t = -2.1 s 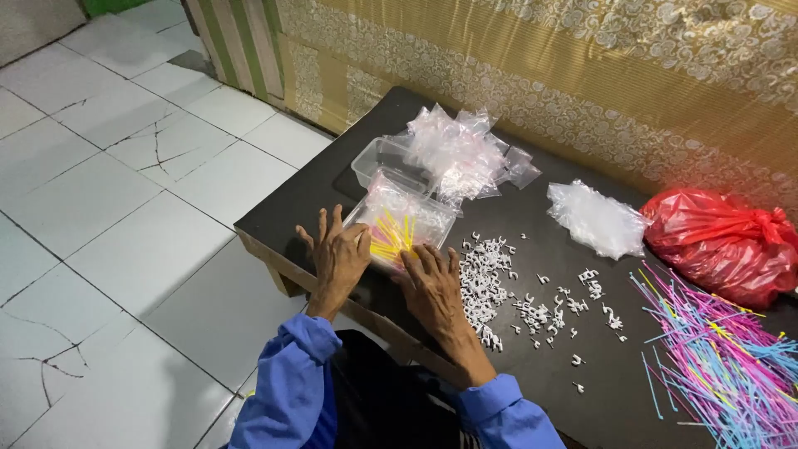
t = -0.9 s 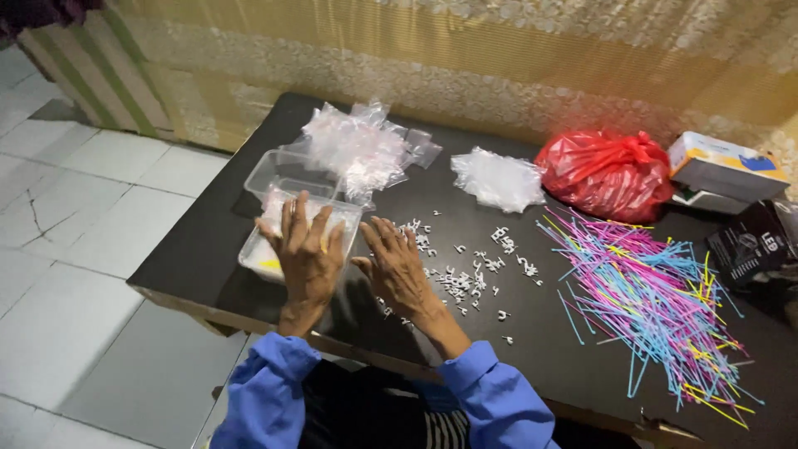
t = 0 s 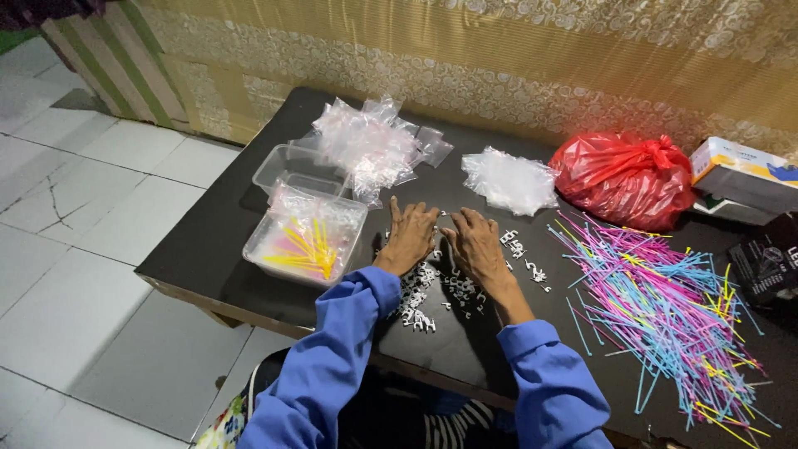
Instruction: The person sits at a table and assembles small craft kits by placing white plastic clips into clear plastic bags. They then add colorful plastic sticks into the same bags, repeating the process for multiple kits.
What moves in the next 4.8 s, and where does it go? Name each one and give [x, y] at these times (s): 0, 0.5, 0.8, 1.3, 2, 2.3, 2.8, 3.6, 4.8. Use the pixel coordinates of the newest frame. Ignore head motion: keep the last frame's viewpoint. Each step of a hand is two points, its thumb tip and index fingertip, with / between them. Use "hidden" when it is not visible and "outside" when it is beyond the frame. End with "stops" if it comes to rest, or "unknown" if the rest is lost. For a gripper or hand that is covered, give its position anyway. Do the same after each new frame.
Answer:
small clear zip bag: [433, 152] [433, 152] [433, 152] [433, 152] [434, 157] [433, 165] [445, 201] [498, 226] [498, 222]
left hand: [431, 231]/[434, 220] [417, 214]/[414, 192] [415, 202]/[411, 182] [414, 200]/[415, 186] [419, 199]/[416, 192] [418, 198]/[416, 190] [418, 197]/[419, 186] [484, 226]/[487, 221] [489, 231]/[483, 227]
right hand: [443, 232]/[451, 217] [439, 215]/[443, 205] [426, 203]/[432, 184] [432, 194]/[426, 160] [423, 195]/[427, 175] [431, 194]/[433, 183] [444, 237]/[441, 222] [519, 219]/[518, 213] [506, 231]/[525, 218]

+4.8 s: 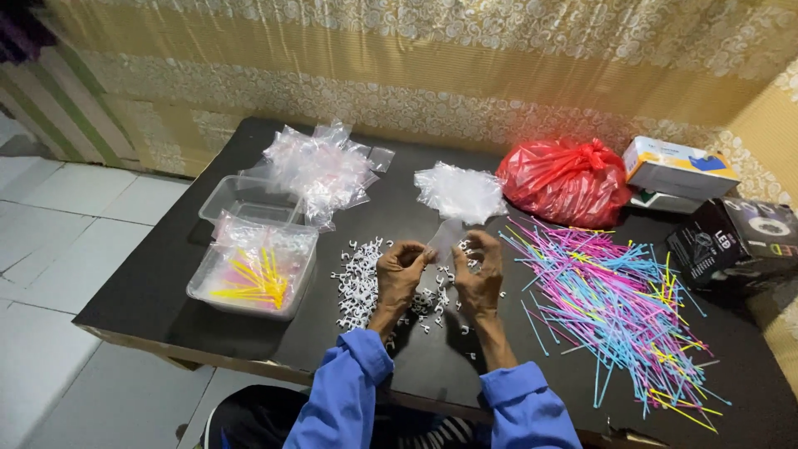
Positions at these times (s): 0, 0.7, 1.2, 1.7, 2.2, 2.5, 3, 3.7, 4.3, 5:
small clear zip bag: [445, 239] [423, 245] [428, 245] [430, 240] [420, 236] [426, 245] [425, 243] [418, 270] [411, 278] [386, 276]
left hand: [436, 250]/[429, 246] [435, 252]/[438, 252] [436, 262]/[437, 264] [427, 261]/[430, 261] [419, 258]/[424, 262] [421, 259]/[424, 260] [424, 274]/[434, 254] [412, 278]/[416, 272] [405, 291]/[403, 293] [380, 277]/[376, 279]
right hand: [454, 248]/[470, 234] [442, 261]/[441, 241] [440, 258]/[443, 256] [443, 262]/[432, 263] [440, 266]/[432, 260] [437, 262]/[434, 261] [431, 262]/[429, 261] [422, 286]/[422, 284] [397, 315]/[435, 242] [385, 301]/[384, 290]

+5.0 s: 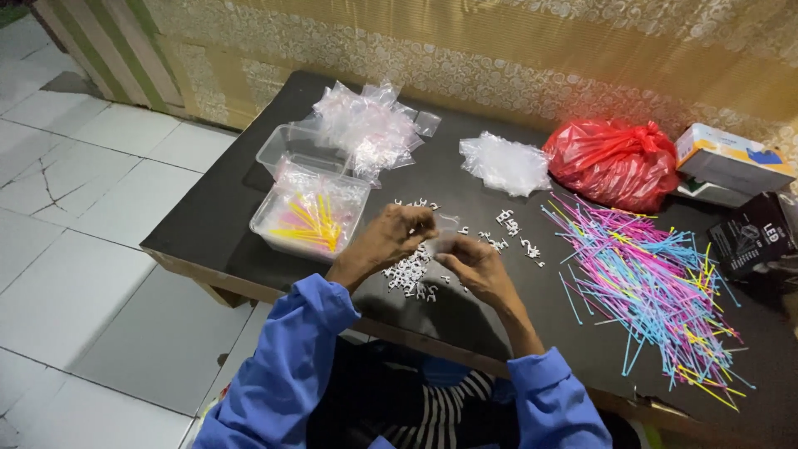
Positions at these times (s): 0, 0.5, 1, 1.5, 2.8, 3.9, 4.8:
small clear zip bag: [443, 233] [380, 219] [431, 229] [454, 233] [456, 232] [457, 230] [445, 232]
pinch of white plastic clips: hidden hidden [463, 244] [475, 247] [464, 221] [461, 221] hidden
left hand: [438, 233]/[433, 235] [382, 224]/[376, 219] [431, 233]/[432, 226] [450, 242]/[450, 233] [455, 241]/[462, 213] [455, 238]/[458, 218] [442, 238]/[440, 229]
right hand: [437, 258]/[436, 247] [396, 227]/[398, 203] [464, 251]/[457, 236] [480, 248]/[471, 241] [466, 225]/[462, 211] [469, 222]/[459, 217] [487, 261]/[480, 252]

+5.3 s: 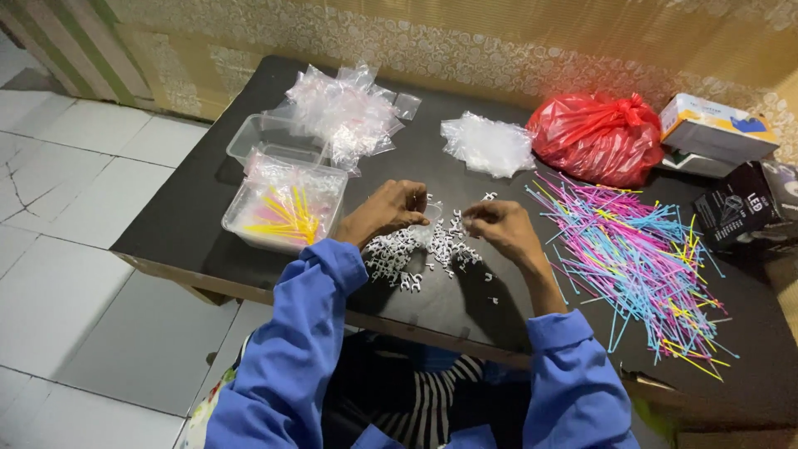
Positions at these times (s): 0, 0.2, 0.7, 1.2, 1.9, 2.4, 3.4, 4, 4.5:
pinch of white plastic clips: [463, 221] [442, 205] [436, 201] hidden hidden hidden hidden hidden hidden
pinch of white plastic clips: hidden hidden hidden [441, 243] [455, 220] [440, 200] hidden hidden hidden
pinch of white plastic clips: hidden hidden hidden hidden hidden hidden [471, 245] [463, 237] [466, 225]
right hand: [468, 226]/[463, 216] [445, 213]/[445, 199] [446, 211]/[435, 194] [449, 261]/[440, 236] [460, 227]/[459, 219] [441, 210]/[437, 198] [478, 255]/[474, 247] [471, 244]/[464, 236] [471, 228]/[467, 223]

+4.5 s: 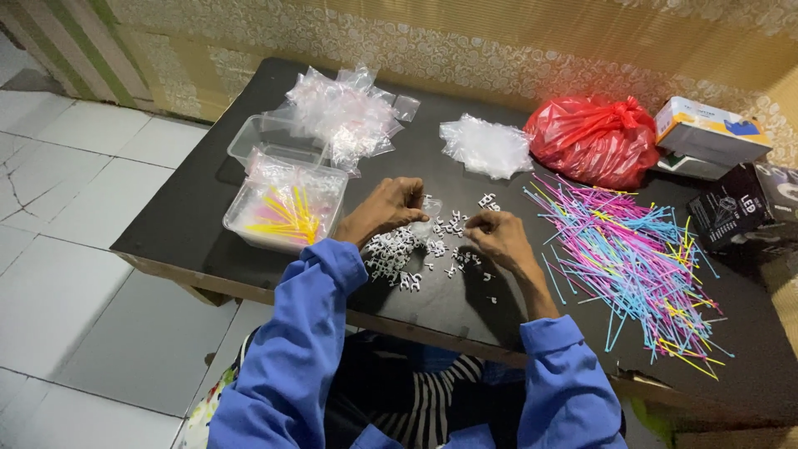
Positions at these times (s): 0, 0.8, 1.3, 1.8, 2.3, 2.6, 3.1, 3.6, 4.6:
small clear zip bag: [426, 216] [437, 214] [443, 213] [444, 193] [446, 194] [442, 192] [442, 192] [439, 195] [426, 194]
pinch of white plastic clips: [465, 228] [441, 202] hidden hidden hidden hidden hidden hidden hidden
left hand: [427, 220]/[420, 208] [436, 222]/[431, 210] [446, 210]/[437, 194] [441, 218]/[435, 208] [440, 220]/[434, 203] [439, 213]/[432, 201] [439, 216]/[429, 200] [439, 214]/[433, 198] [427, 201]/[424, 201]
right hand: [470, 231]/[466, 226] [445, 208]/[441, 196] [442, 227]/[444, 214] [448, 217]/[454, 194] [449, 211]/[449, 202] [442, 215]/[446, 200] [449, 208]/[447, 203] [443, 212]/[444, 205] [440, 212]/[443, 196]

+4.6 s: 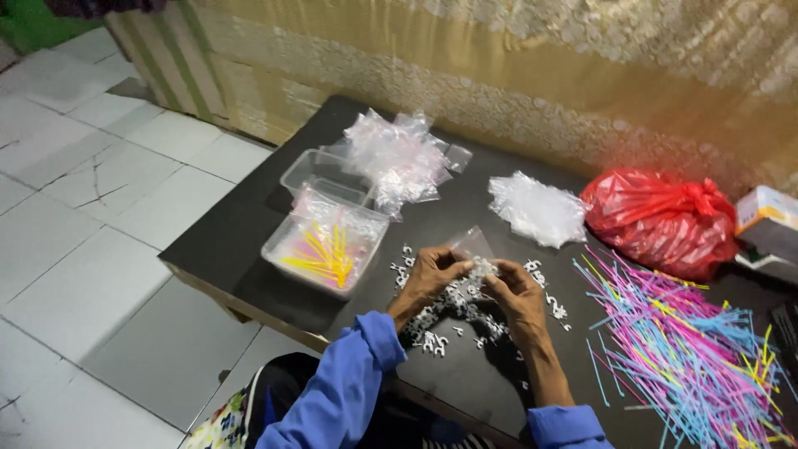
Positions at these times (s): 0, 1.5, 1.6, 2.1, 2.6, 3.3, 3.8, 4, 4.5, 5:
small clear zip bag: [475, 254] [310, 208] [308, 209] [320, 209] [338, 212] stops
left hand: [476, 263]/[472, 263] [298, 212]/[265, 184] [287, 207]/[272, 185] [315, 222]/[311, 217] [317, 213]/[321, 208] [478, 276]/[491, 251] [524, 273]/[529, 261] [525, 276]/[521, 274] [521, 257]/[516, 249] [523, 258]/[514, 254]
right hand: [487, 277]/[492, 259] [329, 224]/[328, 207] [326, 226]/[327, 211] [326, 227]/[328, 209] [354, 229]/[360, 211] [516, 244]/[515, 234] [537, 245]/[544, 225] [544, 251]/[538, 250] [546, 251]/[554, 253] [551, 255]/[545, 254]

